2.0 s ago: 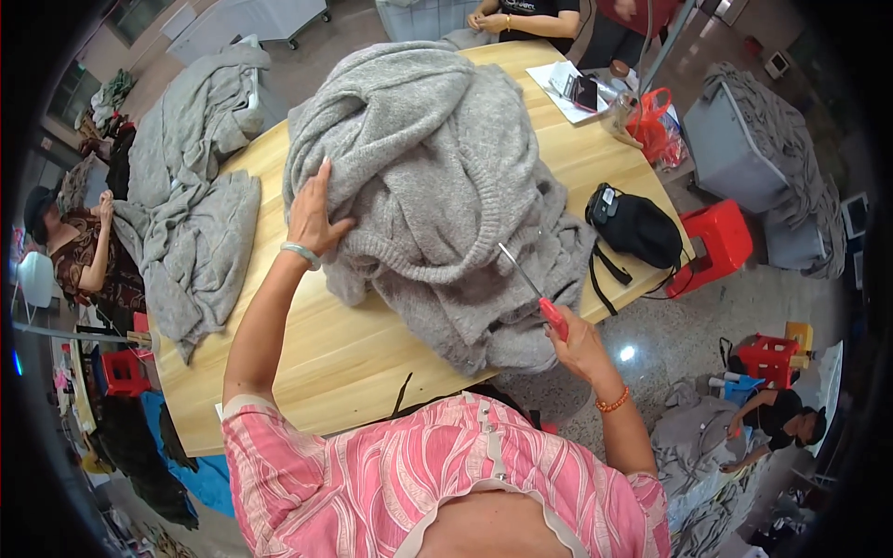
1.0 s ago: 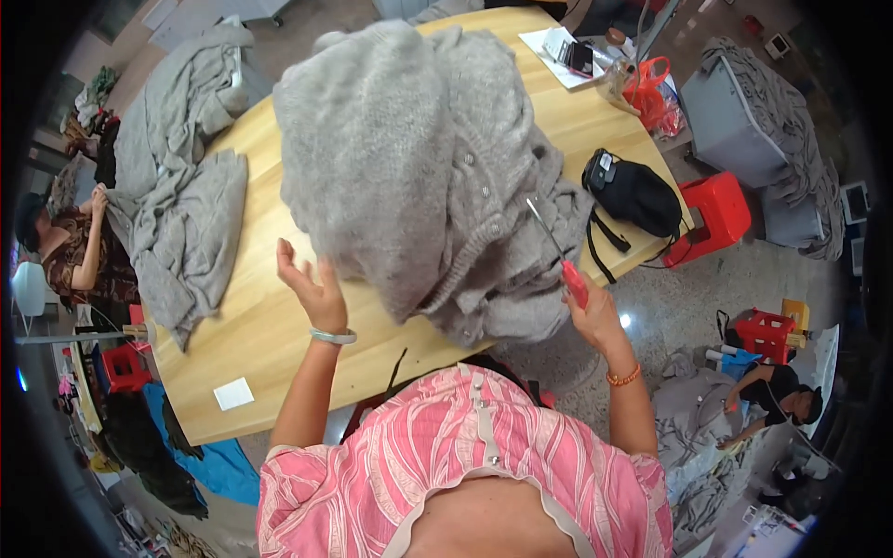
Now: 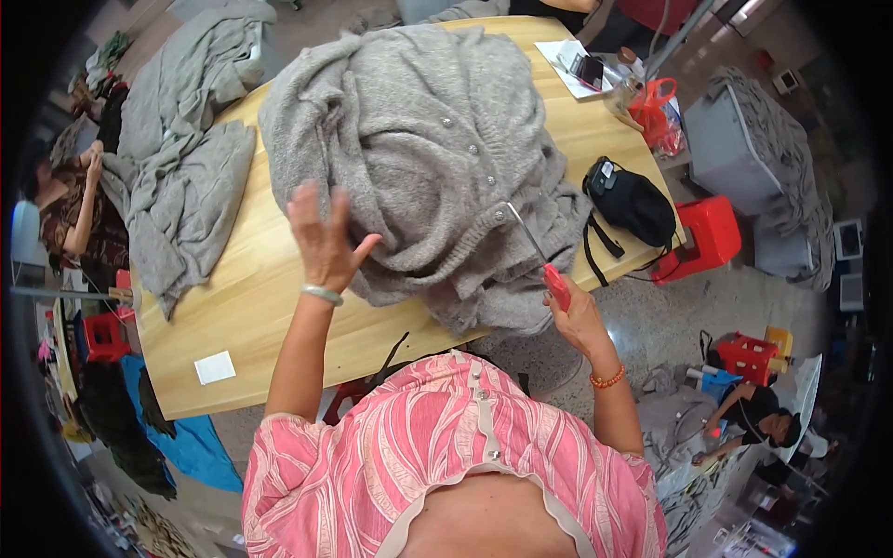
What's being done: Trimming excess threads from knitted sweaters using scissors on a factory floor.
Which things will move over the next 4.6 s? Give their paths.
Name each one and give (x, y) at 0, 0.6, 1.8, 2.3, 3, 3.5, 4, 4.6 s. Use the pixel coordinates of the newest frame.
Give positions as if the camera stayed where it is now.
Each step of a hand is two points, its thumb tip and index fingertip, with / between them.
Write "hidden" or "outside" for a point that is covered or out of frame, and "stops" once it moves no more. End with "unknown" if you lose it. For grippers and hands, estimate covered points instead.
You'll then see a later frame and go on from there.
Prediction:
red-handled scissors: (546, 264) (542, 266) (527, 259) (543, 261) (481, 248) (454, 226) (389, 181) (392, 178)
grey knitted cardigan: (405, 160) (398, 166) (468, 141) (462, 134) (391, 143) (380, 143) (364, 145) (370, 149)
left hand: (355, 220)/(311, 186) (333, 245)/(301, 254) (286, 153)/(312, 165) (346, 156)/(378, 148) (405, 182)/(411, 175) (336, 140)/(333, 140) (359, 174)/(358, 168) (365, 198)/(376, 180)
right hand: (548, 296)/(551, 280) (554, 301)/(549, 280) (524, 291)/(528, 279) (546, 295)/(548, 279) (507, 283)/(509, 262) (483, 259)/(481, 236) (430, 213)/(434, 194) (435, 210)/(440, 194)

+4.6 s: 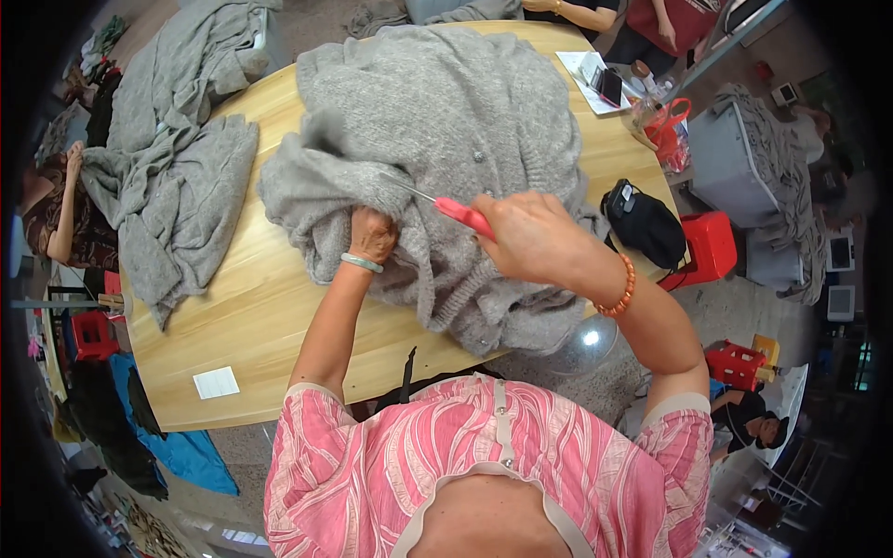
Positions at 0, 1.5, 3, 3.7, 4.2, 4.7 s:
red-handled scissors: (437, 204) (575, 249) (589, 270) (585, 232) (596, 196) (589, 172)
grey knitted cardigan: (412, 167) (187, 148) (203, 182) stops
grey knitted cardigan: hidden (424, 139) (454, 132) (460, 122) (460, 116) (442, 123)
left hand: (389, 210)/(402, 192) (72, 166)/(68, 160) (504, 160)/(496, 160) (527, 151)/(517, 114) (524, 142)/(519, 116) (520, 107)/(517, 104)
right hand: (483, 243)/(487, 224) (573, 289)/(573, 265) (604, 304)/(608, 286) (597, 273)/(602, 251) (612, 234)/(614, 218) (611, 207)/(612, 193)

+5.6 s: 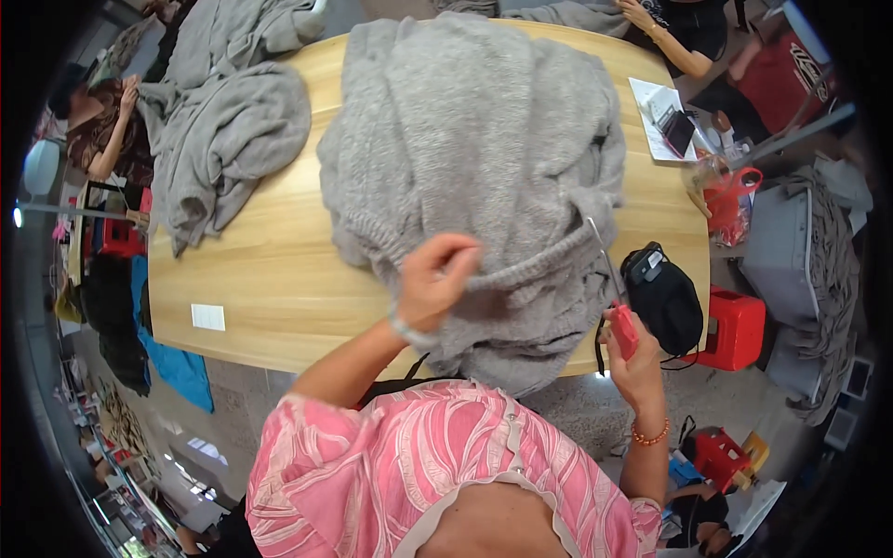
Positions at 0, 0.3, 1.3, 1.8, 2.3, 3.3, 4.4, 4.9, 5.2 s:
red-handled scissors: (617, 303) (458, 282) (549, 316) (526, 252) (506, 227) (623, 244) (612, 303) (573, 306) (568, 305)
grey knitted cardigan: (467, 160) (455, 158) (485, 146) (474, 142) (476, 138) (564, 165) outside (232, 146) (215, 153)
left hand: (463, 248)/(468, 242) (340, 228)/(344, 227) (502, 209)/(506, 171) (466, 167)/(461, 128) (460, 142)/(441, 106) (536, 194)/(571, 196) (245, 3)/(239, 2) (180, 221)/(187, 218) (302, 178)/(313, 169)
right hand: (607, 336)/(608, 311) (478, 313)/(476, 287) (559, 355)/(571, 338) (538, 302)/(549, 283) (528, 276)/(545, 263) (595, 269)/(606, 277) (593, 294)/(597, 282) (546, 314)/(556, 302) (545, 326)/(552, 318)

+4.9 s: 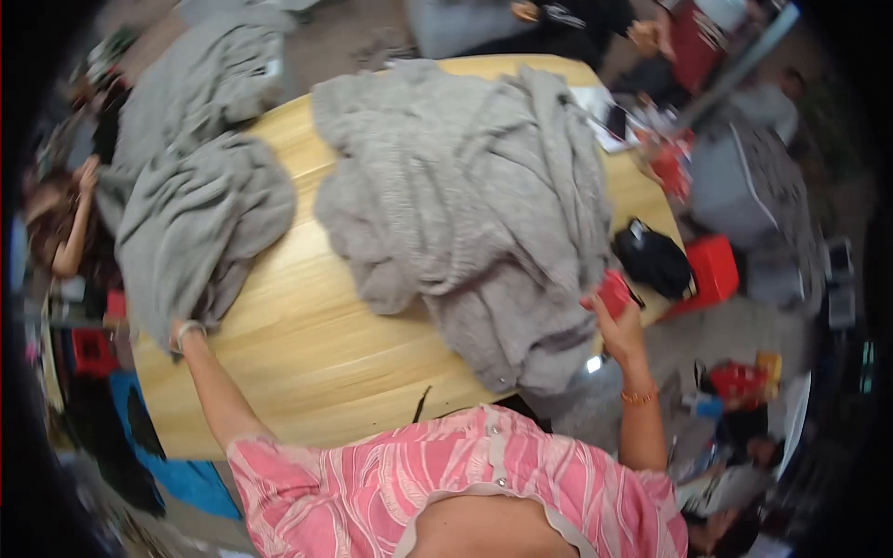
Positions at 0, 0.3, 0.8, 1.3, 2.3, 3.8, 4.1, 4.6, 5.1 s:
red-handled scissors: (607, 282) (602, 283) (622, 312) (605, 321) (569, 375) (614, 325) (601, 322) (581, 330) (527, 330)
grey knitted cardigan: (433, 188) (433, 188) (451, 179) (466, 199) (443, 205) (307, 163) (327, 195) (318, 185) (343, 219)
left hand: (162, 316)/(167, 312) (329, 234)/(333, 225) (498, 234)/(477, 208) (549, 305)/(563, 279) (503, 337)/(526, 305) (168, 295)/(177, 297) (299, 323)/(273, 318) (345, 214)/(313, 186) (423, 251)/(424, 240)
right hand: (590, 295)/(591, 285) (591, 306)/(591, 299) (617, 331)/(615, 320) (609, 346)/(612, 336) (583, 402)/(587, 393) (614, 352)/(616, 344) (605, 347)/(605, 337) (584, 356)/(588, 344) (549, 356)/(551, 339)

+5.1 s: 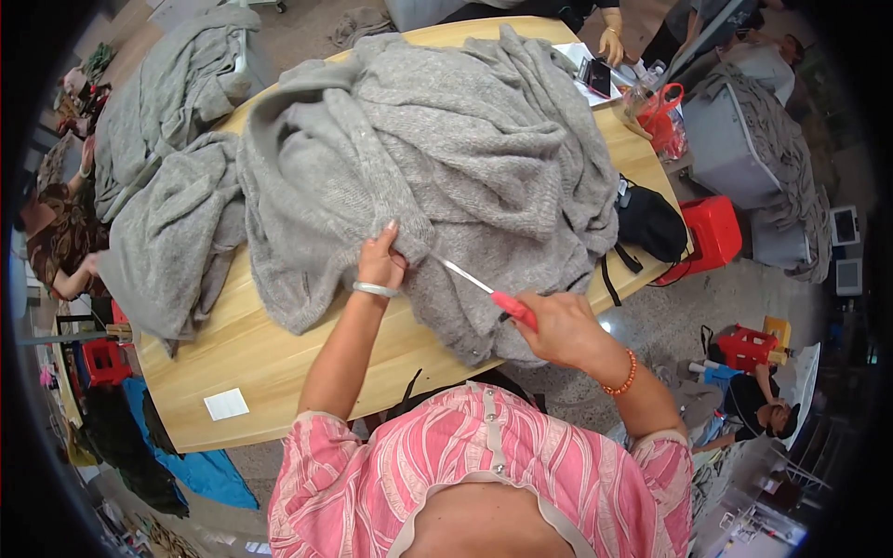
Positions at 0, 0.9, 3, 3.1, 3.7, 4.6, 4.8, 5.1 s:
red-handled scissors: (494, 294) (440, 244) (408, 190) (401, 190) (406, 250) (499, 250) (489, 250) (503, 254)
grey knitted cardigan: (321, 195) (328, 167) (305, 162) (298, 164) (300, 173) (295, 153) (233, 151) (196, 202)
left hand: (391, 218)/(394, 208) (369, 194)/(372, 189) (357, 141)/(360, 133) (351, 142)/(355, 135) (351, 184)/(358, 182) (282, 211)/(291, 212) (159, 199)/(151, 186) (132, 226)/(118, 234)
right hand: (518, 322)/(521, 304) (477, 277)/(479, 267) (442, 210)/(447, 205) (436, 211)/(440, 206) (455, 275)/(451, 265) (508, 284)/(507, 268) (500, 281)/(500, 263) (507, 286)/(512, 268)

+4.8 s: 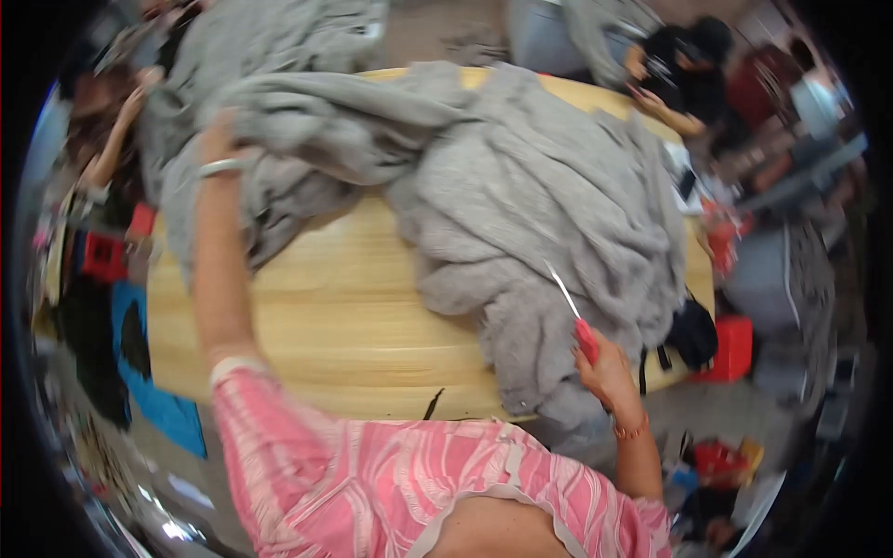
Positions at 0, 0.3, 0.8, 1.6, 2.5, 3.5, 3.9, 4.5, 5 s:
red-handled scissors: (579, 321) (589, 328) (632, 362) (644, 368) (631, 388) (618, 363) (609, 390) (626, 385) (625, 391)
grey knitted cardigan: (342, 119) (278, 153) (284, 172) stops
grey knitted cardigan: (530, 202) (530, 202) (506, 199) (471, 222) (477, 219) (470, 207) (466, 203) (462, 213) (461, 211)
left hand: (245, 132)/(239, 115) (202, 147)/(181, 148) (610, 248)/(634, 220) (520, 301)/(513, 272) (481, 302)/(477, 274) (589, 302)/(603, 265) (564, 336)/(583, 306) (575, 334)/(575, 302) (569, 301)/(568, 299)
right hand: (581, 351)/(584, 335) (584, 356)/(591, 342) (626, 386)/(633, 373) (643, 391)/(646, 376) (630, 409)/(635, 395) (625, 391)/(630, 381) (619, 414)/(623, 405) (630, 405)/(633, 393) (629, 410)/(630, 400)

